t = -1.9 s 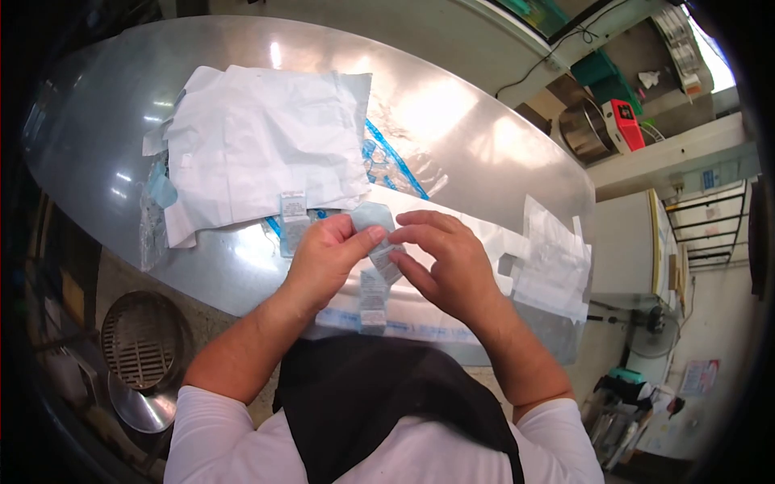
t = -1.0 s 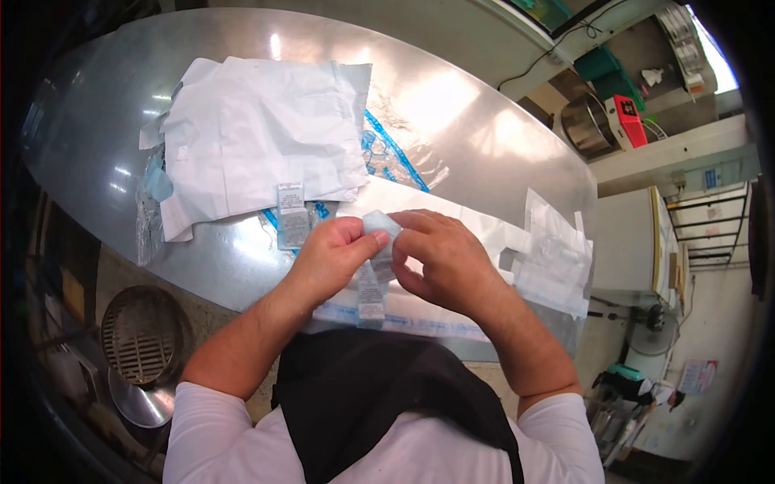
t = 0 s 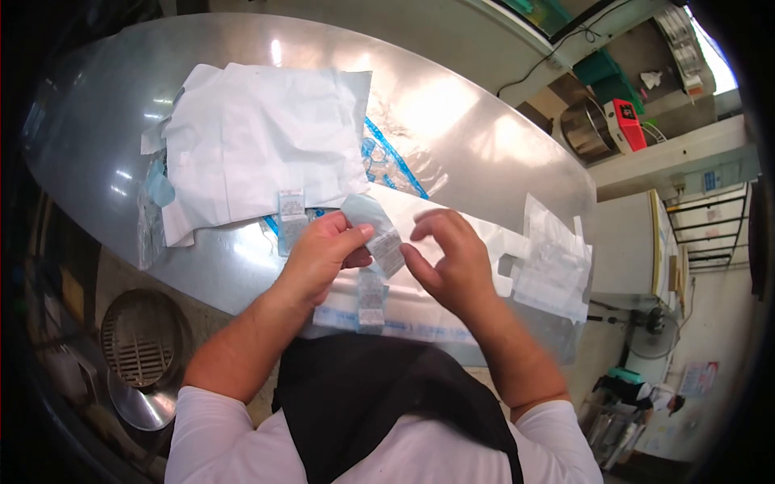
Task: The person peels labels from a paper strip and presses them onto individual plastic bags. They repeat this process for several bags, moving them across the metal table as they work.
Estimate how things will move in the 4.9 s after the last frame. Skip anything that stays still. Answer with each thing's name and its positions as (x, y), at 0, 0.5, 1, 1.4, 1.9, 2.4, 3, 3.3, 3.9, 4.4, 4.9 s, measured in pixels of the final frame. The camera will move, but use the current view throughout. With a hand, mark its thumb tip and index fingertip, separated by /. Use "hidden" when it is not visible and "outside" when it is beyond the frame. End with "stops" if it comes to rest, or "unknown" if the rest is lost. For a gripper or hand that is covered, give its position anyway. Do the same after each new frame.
long label strip with blue backing: (384, 253) (373, 270) (382, 262) (380, 267) (231, 234) (226, 200) stops
white plastic bag: (418, 266) (418, 266) (418, 266) (418, 266) (418, 266) (418, 266) (418, 266) (455, 276) (540, 331) (562, 328) (588, 338)
small printed label: hidden hidden (400, 255) (404, 262) (411, 244) (372, 249) (377, 253) (380, 255) (412, 271) (442, 286) (488, 301)
left hand: (368, 223)/(378, 224) (368, 241)/(367, 236) (389, 265)/(393, 255) (381, 268)/(385, 257) (188, 180)/(192, 160) (193, 188)/(168, 158) (387, 301)/(375, 251) (374, 297)/(360, 250) (395, 278)/(381, 252) (465, 307)/(456, 272) (521, 301)/(515, 272)
right hand: (408, 243)/(419, 232) (388, 262)/(394, 256) (406, 265)/(408, 255) (425, 262)/(422, 255) (430, 245)/(428, 236) (393, 251)/(387, 246) (402, 249)/(414, 217) (418, 256)/(426, 237) (468, 296)/(478, 299) (492, 295)/(487, 280) (551, 325)/(545, 314)

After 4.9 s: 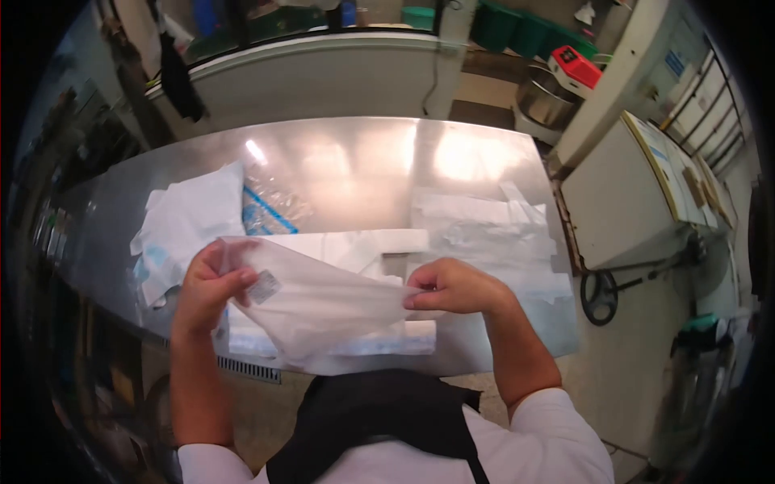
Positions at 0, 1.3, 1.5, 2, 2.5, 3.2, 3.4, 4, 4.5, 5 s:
white plastic bag: (325, 298) (473, 246) (476, 243) stops
left hand: (257, 274)/(256, 253) (434, 248)/(421, 212) (391, 279)/(388, 248) (171, 315)/(169, 310) (174, 301)/(176, 293) (186, 289)/(198, 292) (194, 288)/(200, 292) (187, 279)/(199, 282) (190, 277)/(199, 284) (189, 271)/(198, 279)
right hand: (413, 309)/(415, 299) (497, 254)/(511, 234) (509, 237)/(522, 222) (276, 285)/(275, 277) (208, 281)/(219, 279) (193, 288)/(201, 290) (198, 291)/(205, 288) (194, 284)/(186, 271) (201, 286)/(188, 280) (199, 296)/(188, 293)

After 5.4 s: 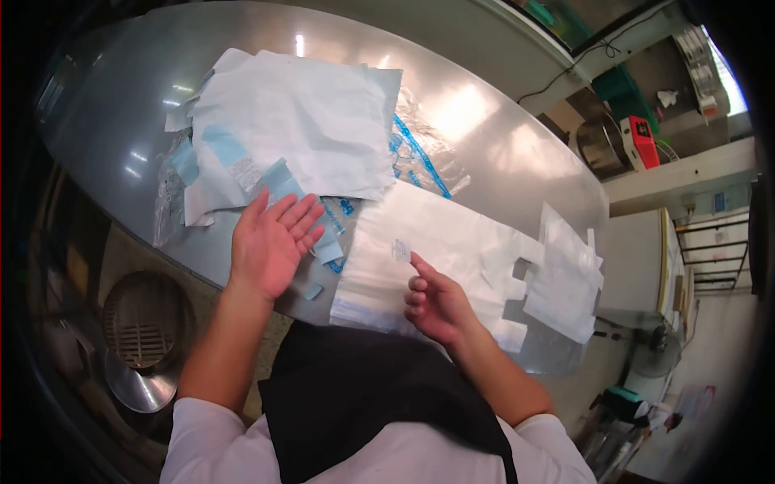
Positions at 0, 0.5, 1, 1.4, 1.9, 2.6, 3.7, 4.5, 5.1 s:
folded label strip with blue backing: (309, 218) (322, 224) (322, 224) (322, 224) (322, 224) (322, 224) (330, 235) (328, 228) (335, 240)
white plastic bag: (426, 260) (426, 260) (426, 260) (443, 257) (573, 273) (560, 269) (562, 278) stops
small printed label: (401, 250) (405, 255) (410, 259) (414, 263) (599, 257) hidden hidden hidden hidden
left hand: (261, 187)/(298, 190) (388, 287)/(395, 249) unknown
right hand: (422, 265)/(407, 251) (407, 270)/(396, 255) (440, 267)/(451, 248) (448, 276)/(452, 273) (616, 280)/(618, 275) (570, 279)/(582, 262) (343, 244)/(348, 248) (357, 261)/(352, 247) (362, 266)/(361, 264)

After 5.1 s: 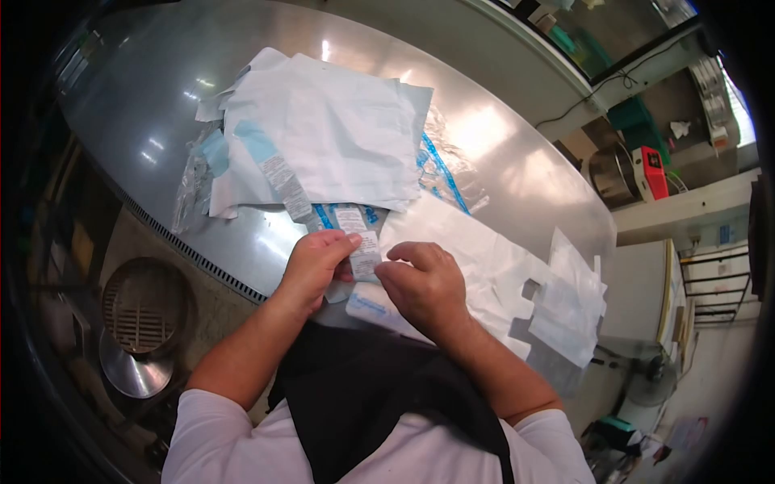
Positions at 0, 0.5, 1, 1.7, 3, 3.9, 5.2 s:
folded label strip with blue backing: (361, 246) (363, 235) (341, 226) (354, 233) (354, 233) (354, 233) (367, 235)
white plastic bag: (446, 266) (446, 266) (446, 266) (446, 266) (570, 297) stops
small printed label: hidden (372, 253) (429, 251) hidden hidden hidden hidden
left hand: (357, 232)/(359, 246) (364, 232)/(362, 248) (322, 212)/(325, 208) (420, 308)/(429, 262) (415, 294)/(410, 261) (347, 254)/(336, 246) (364, 241)/(367, 243)
right hand: (387, 273)/(387, 270) (390, 266)/(386, 259) (445, 264)/(435, 255) (460, 283)/(457, 267) (583, 310)/(585, 303) (386, 275)/(386, 263) (380, 266)/(380, 250)

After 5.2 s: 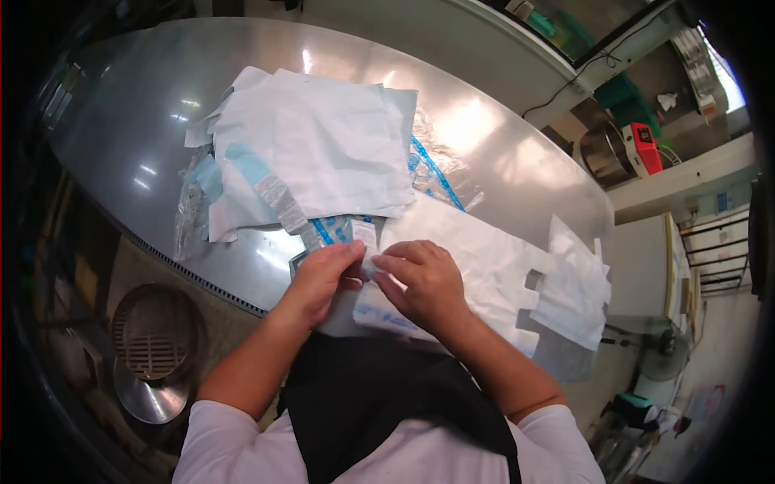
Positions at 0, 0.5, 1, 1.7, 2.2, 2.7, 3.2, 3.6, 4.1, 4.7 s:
folded label strip with blue backing: (366, 246) (364, 251) (377, 273) (371, 271) (323, 242) stops
white plastic bag: (446, 266) (446, 266) (446, 266) (446, 266) (446, 266) (446, 266) (446, 266) (446, 266) (444, 267) (610, 281)
small printed label: hidden hidden (393, 280) (412, 258) (425, 237) (425, 257) (425, 265) (425, 271) (425, 271) (628, 282)
left hand: (364, 252)/(367, 254) (375, 276)/(377, 270) (376, 277)/(378, 268) (356, 272)/(360, 263) (289, 234)/(292, 222) (290, 234)/(290, 211) (421, 317)/(417, 270) (417, 319)/(414, 270) (396, 328)/(381, 284) (402, 309)/(385, 277)
right hand: (381, 275)/(380, 260) (390, 281)/(389, 266) (393, 281)/(391, 267) (421, 256)/(419, 246) (429, 238)/(428, 231) (427, 266)/(424, 259) (428, 271)/(420, 253) (434, 259)/(429, 237) (443, 287)/(442, 279) (662, 281)/(660, 277)

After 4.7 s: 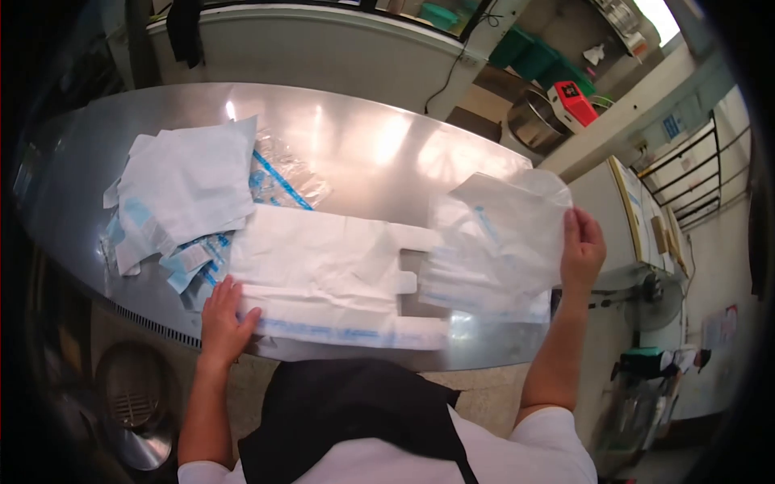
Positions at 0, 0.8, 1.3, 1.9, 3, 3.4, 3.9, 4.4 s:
folded label strip with blue backing: (188, 263) (188, 263) (184, 262) (195, 266) (204, 276) (172, 267) stops
white plastic bag: (503, 236) (486, 263) stops
small printed label: hidden hidden hidden hidden (207, 257) (245, 241) (254, 263) (255, 267)
left hand: (256, 310)/(238, 283) (182, 287)/(175, 284) (168, 266)/(175, 266) (183, 287)/(191, 282) (181, 293)/(194, 276) (150, 271)/(145, 244) (230, 296)/(232, 261) (259, 301)/(260, 261)
right hand: (569, 211)/(568, 208) (397, 225)/(400, 210) (217, 280)/(222, 281) (194, 256)/(205, 264) (217, 248)/(222, 247) (259, 240)/(259, 236) (272, 268)/(266, 262) (281, 280)/(269, 265)

